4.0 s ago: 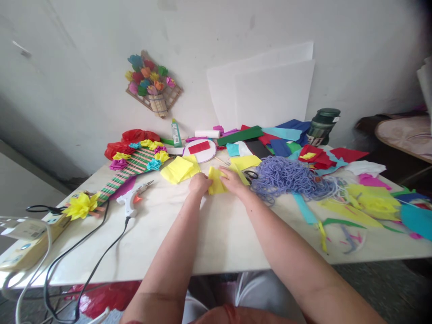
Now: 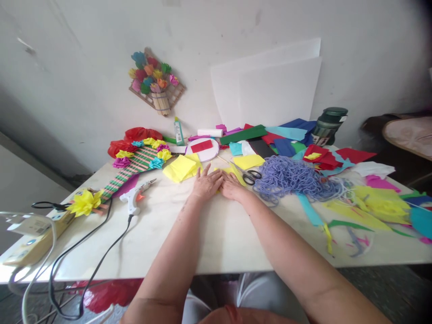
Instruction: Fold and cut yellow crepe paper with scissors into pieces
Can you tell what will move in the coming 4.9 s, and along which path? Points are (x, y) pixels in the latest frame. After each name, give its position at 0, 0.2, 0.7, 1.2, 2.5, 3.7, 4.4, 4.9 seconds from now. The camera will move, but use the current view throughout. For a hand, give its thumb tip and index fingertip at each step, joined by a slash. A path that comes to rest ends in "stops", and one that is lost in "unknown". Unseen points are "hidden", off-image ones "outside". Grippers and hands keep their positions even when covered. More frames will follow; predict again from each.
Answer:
folded yellow crepe paper strip: (228, 173) (228, 173) (225, 174) (223, 174) (225, 175) (224, 172) (218, 169) (216, 168)
left hand: (221, 180)/(224, 173) (223, 181)/(223, 173) (213, 182)/(218, 173) (218, 187)/(214, 170) (216, 183)/(214, 182) (216, 176)/(215, 172) (213, 171)/(215, 166) (214, 169)/(215, 165)
right hand: (217, 184)/(216, 173) (216, 184)/(215, 173) (217, 184)/(212, 174) (218, 184)/(213, 176) (219, 186)/(216, 176) (240, 164)/(234, 156) (248, 176)/(248, 173) (250, 173)/(249, 172)

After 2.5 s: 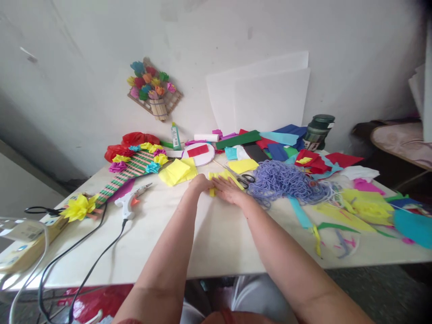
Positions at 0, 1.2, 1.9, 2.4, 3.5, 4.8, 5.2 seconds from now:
folded yellow crepe paper strip: (220, 179) (219, 176) (213, 173) (211, 172) (211, 171) (208, 170) (207, 169)
black-handled scissors: (241, 178) hidden (238, 177) (237, 174) (246, 159) (217, 173) (216, 174)
left hand: (211, 187)/(209, 186) (211, 180)/(210, 176) (208, 175)/(210, 170) (209, 174)/(210, 169) (207, 174)/(209, 168) (208, 174)/(210, 170) (211, 172)/(210, 169)
right hand: (214, 190)/(211, 181) (234, 168)/(228, 161) (242, 180)/(242, 177) (244, 177)/(243, 177) (242, 158)/(243, 157) (213, 177)/(213, 171) (212, 178)/(213, 173)

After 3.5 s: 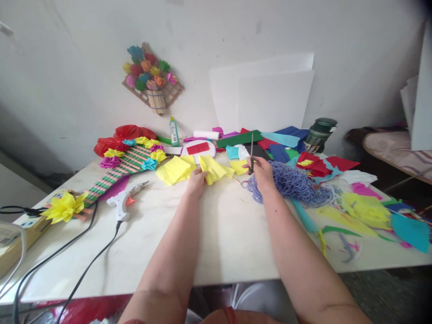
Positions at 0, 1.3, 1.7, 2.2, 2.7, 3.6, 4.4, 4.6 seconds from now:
black-handled scissors: (252, 159) (222, 173) (220, 174) (223, 172) (229, 179) stops
left hand: (210, 173)/(212, 167) (211, 174)/(213, 169) (214, 171)/(213, 169) (213, 171)/(212, 168) (208, 170)/(207, 166) stops
right hand: (249, 158)/(248, 157) (218, 177)/(217, 171) (216, 177)/(216, 172) (218, 176)/(217, 170) (224, 181)/(223, 177) (229, 187)/(233, 191) (225, 184)/(230, 188) (226, 183)/(229, 188)

